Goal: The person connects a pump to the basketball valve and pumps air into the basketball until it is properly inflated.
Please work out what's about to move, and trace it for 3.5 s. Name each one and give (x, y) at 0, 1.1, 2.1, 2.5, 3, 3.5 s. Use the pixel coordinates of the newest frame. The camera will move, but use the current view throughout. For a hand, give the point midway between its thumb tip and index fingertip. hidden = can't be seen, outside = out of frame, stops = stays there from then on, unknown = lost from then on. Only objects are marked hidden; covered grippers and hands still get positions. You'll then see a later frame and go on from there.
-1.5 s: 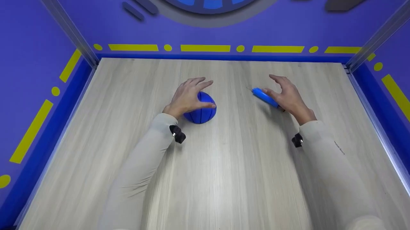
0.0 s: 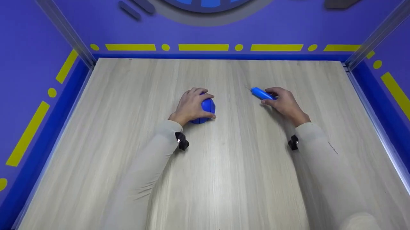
blue hand pump: (265, 96) (264, 96) (256, 91) (254, 91) (250, 92) (248, 94)
left hand: (217, 109) (216, 105) (216, 94) stops
right hand: (266, 98) (266, 99) (258, 95) (255, 95) (252, 97) (249, 98)

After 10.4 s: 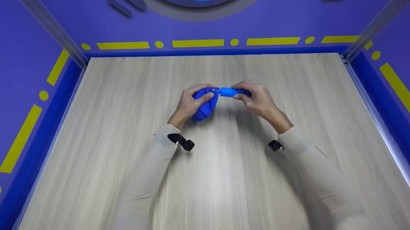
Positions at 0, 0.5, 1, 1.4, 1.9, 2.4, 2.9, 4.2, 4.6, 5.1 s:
deflated blue basketball: (204, 103) (204, 104) (204, 103) (201, 102) (201, 104) (201, 106) (199, 106) (195, 104) stops
left hand: (215, 93) (216, 93) (216, 92) (213, 91) (217, 94) (226, 98) (224, 98) (238, 99) stops
right hand: (235, 94) (233, 94) (233, 94) (231, 95) (232, 97) (231, 99) (238, 101) (244, 99) (248, 100) (247, 100)

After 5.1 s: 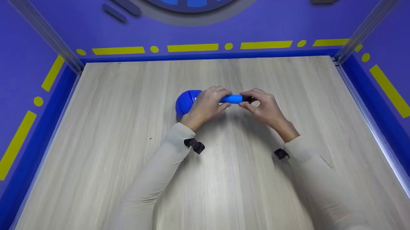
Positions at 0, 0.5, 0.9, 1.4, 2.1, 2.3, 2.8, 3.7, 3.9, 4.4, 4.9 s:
blue hand pump: (225, 99) (225, 99) (225, 98) (222, 99) (220, 97) (214, 95) (216, 97) (222, 99) (220, 99) (217, 96) (220, 98)
right hand: (241, 103) (241, 102) (245, 100) (244, 100) (247, 98) (257, 93) (260, 95) (247, 98) (250, 98) (262, 92) (244, 96)

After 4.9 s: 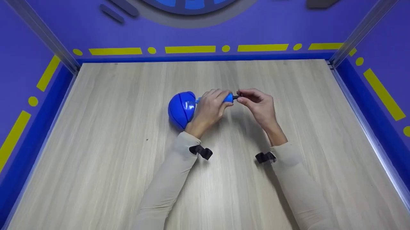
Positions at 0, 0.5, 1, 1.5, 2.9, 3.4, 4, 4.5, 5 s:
right hand: (241, 98) (259, 94) (252, 98) (244, 101) (255, 99) (258, 98) (246, 101) (266, 97) (241, 102)

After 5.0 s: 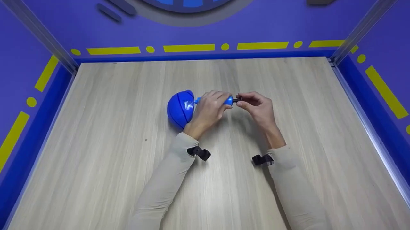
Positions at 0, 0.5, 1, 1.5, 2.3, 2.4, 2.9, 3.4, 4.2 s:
right hand: (241, 101) (259, 96) (249, 99) (240, 102) (252, 98) (246, 100) (240, 102) (265, 94) (240, 100)

